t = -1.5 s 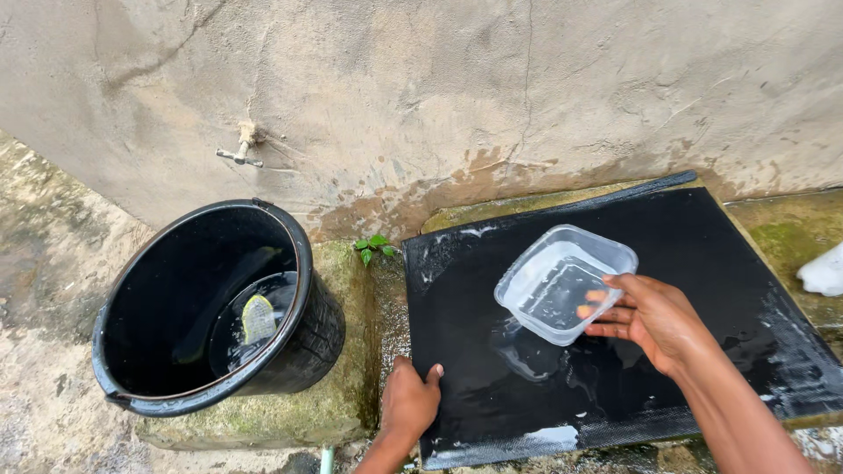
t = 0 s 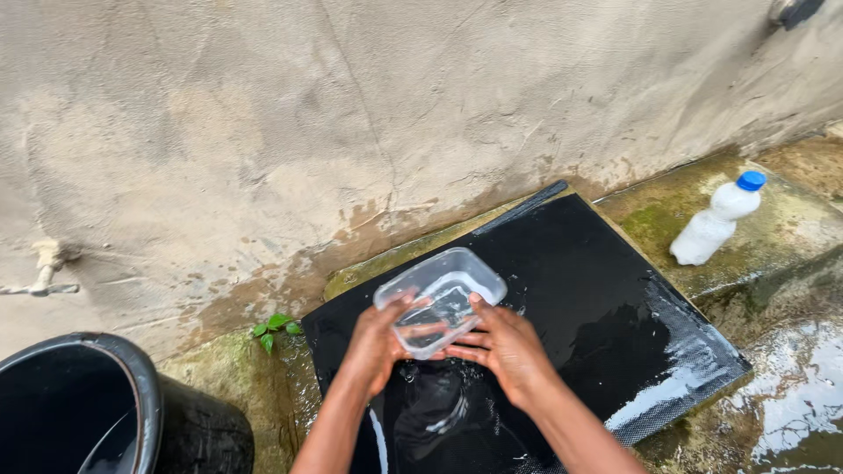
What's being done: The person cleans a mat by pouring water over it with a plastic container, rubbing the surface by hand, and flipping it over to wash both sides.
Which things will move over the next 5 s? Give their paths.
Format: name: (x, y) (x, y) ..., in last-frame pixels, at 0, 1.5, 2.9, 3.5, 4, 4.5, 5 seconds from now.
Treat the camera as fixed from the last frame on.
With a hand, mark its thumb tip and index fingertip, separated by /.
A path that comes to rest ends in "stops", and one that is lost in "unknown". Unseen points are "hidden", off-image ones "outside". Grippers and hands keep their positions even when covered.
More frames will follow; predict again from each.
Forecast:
clear plastic container: (440, 302) (593, 286) (715, 271) (611, 271) (501, 225) (450, 227) (440, 208)
left hand: (388, 290)/(417, 291) (572, 234)/(563, 260) (590, 281)/(577, 250) (573, 287)/(568, 273) (468, 228)/(480, 231) (410, 220)/(426, 228) (403, 206)/(419, 211)
right hand: (483, 296)/(468, 309) (558, 332)/(568, 288) (731, 274)/(759, 273) (611, 302)/(680, 274) (580, 278)/(606, 268) (521, 333)/(592, 302) (367, 369)/(367, 316)

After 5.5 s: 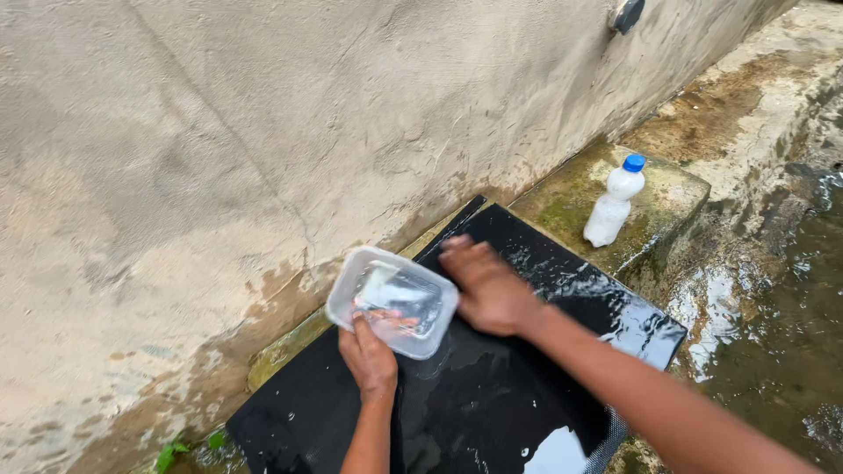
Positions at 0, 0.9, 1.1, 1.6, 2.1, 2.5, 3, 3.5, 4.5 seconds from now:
clear plastic container: (393, 302) (389, 288) (391, 289) (440, 290) (429, 299) (294, 348) (235, 342) (251, 328) (386, 359)
left hand: (352, 313)/(370, 299) (375, 309)/(378, 298) (381, 308)/(380, 298) (417, 304)/(435, 300) (395, 305)/(420, 303) (249, 351)/(286, 340) (178, 364)/(226, 359) (188, 356)/(227, 353) (340, 363)/(359, 367)
right hand: (450, 294)/(446, 255) (493, 301)/(536, 265) (476, 319)/(506, 272) (579, 315)/(633, 288) outside/(441, 391) (409, 411)/(420, 329) outside/(300, 451) (280, 441)/(275, 387) (534, 315)/(589, 284)

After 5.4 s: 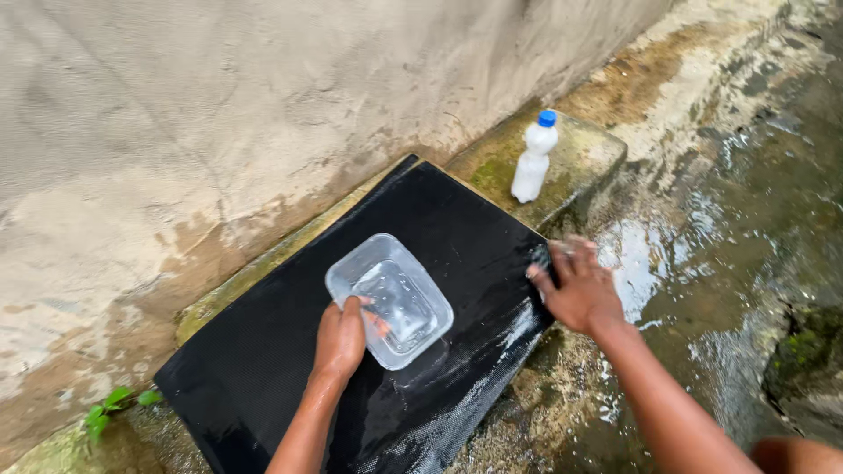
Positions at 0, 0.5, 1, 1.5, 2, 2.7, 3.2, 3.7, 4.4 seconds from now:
clear plastic container: (390, 302) (244, 271) outside outside outside outside (319, 283) (366, 321) (356, 269)
left hand: (351, 297)/(369, 302) (142, 266)/(194, 301) outside outside outside outside (307, 333)/(263, 307) (339, 369)/(297, 325) (318, 292)/(264, 281)
right hand: (528, 264)/(555, 230) (273, 260)/(259, 256) outside outside outside outside (336, 261)/(361, 277) (391, 312)/(409, 309) (355, 287)/(378, 309)

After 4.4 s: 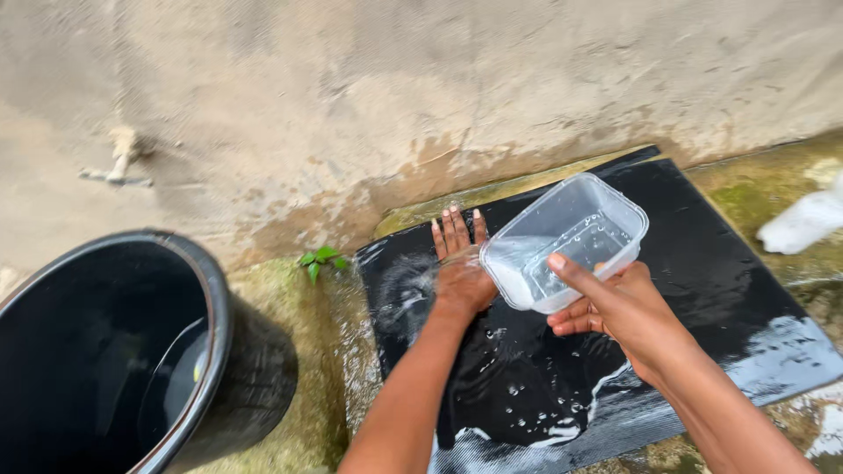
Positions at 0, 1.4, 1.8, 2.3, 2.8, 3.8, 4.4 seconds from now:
clear plastic container: (564, 244) (800, 214) (672, 200) (662, 174) (702, 122) outside (651, 227)
left hand: (497, 246)/(457, 213) (663, 231)/(630, 192) (628, 179)/(638, 190) (667, 156)/(661, 124) (695, 172)/(730, 105) (832, 266)/outside (626, 218)/(601, 176)
right hand: (558, 260)/(561, 293) (767, 210)/(814, 244) (715, 203)/(670, 223) (663, 227)/(643, 212) (531, 278)/(548, 231) (685, 312)/(752, 285) (635, 346)/(672, 283)

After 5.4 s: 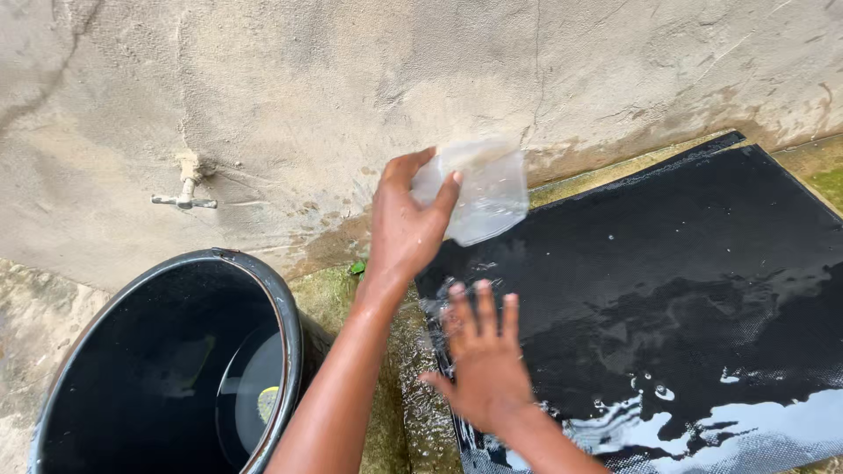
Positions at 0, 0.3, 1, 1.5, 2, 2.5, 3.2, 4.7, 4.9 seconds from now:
clear plastic container: (474, 190) (378, 219) (403, 234) (503, 251) (671, 272) (573, 292) (528, 293) (577, 296) (677, 336)
left hand: (455, 178)/(428, 153) (374, 211)/(347, 184) (417, 257)/(400, 208) (514, 275)/(504, 214) (658, 282)/(643, 223) (530, 304)/(544, 285) (496, 298)/(506, 284) (529, 296)/(527, 280) (616, 313)/(616, 297)
right hand: (432, 372)/(459, 302) (487, 275)/(522, 229) (469, 286)/(472, 232) outside/(453, 446) (472, 386)/(481, 347) outside (582, 309)/(583, 242) outside outside

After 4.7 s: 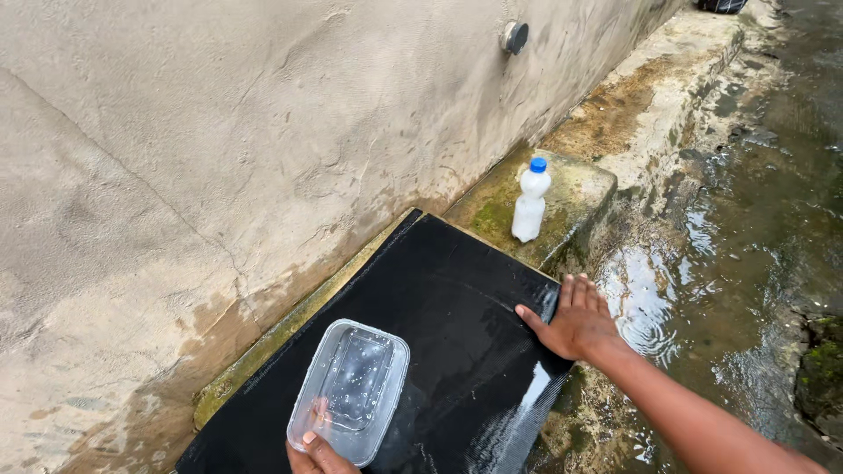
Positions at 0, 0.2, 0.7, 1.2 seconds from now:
clear plastic container: (349, 392) (421, 382) (532, 312) (502, 328)
left hand: (301, 428)/(303, 406) (364, 400)/(367, 379) (555, 381)/(471, 340) (528, 473)/(502, 420)
right hand: (521, 306)/(566, 274) (539, 366)/(540, 279) (568, 292)/(557, 295) (536, 310)/(537, 308)

